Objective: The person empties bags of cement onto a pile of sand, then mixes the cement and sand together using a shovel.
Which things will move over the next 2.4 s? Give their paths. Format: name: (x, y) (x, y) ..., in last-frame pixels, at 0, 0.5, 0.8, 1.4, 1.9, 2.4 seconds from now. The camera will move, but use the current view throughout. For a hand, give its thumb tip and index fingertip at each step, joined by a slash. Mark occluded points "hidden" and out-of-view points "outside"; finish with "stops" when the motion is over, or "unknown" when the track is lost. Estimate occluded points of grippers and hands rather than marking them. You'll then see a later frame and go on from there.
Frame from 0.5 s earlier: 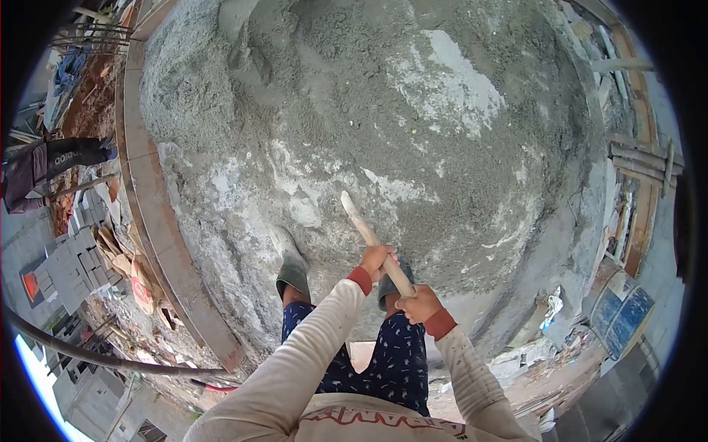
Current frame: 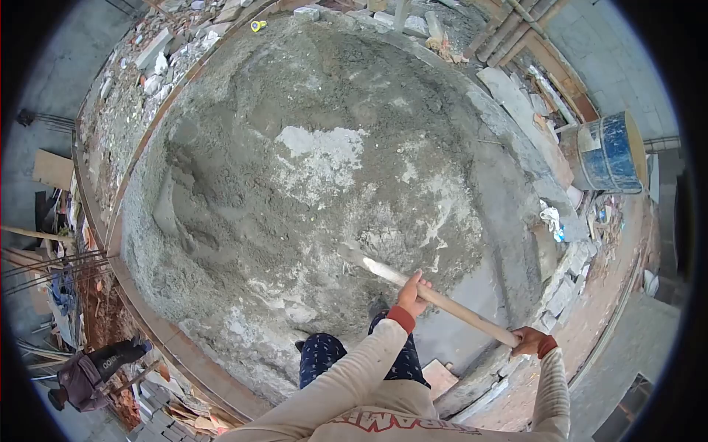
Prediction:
wooden-handled hoe: (420, 292) (211, 288) (161, 288) (129, 227) outside (250, 118)
left hand: (416, 271)/(415, 277) (201, 270)/(206, 280) (157, 284)/(159, 288) (132, 215)/(132, 220) outside (252, 129)/(252, 130)
right hand: (510, 354)/(507, 343) (324, 321)/(321, 312) (206, 292)/(203, 284) (165, 269)/(169, 252) (187, 83)/(193, 73) (213, 154)/(223, 157)

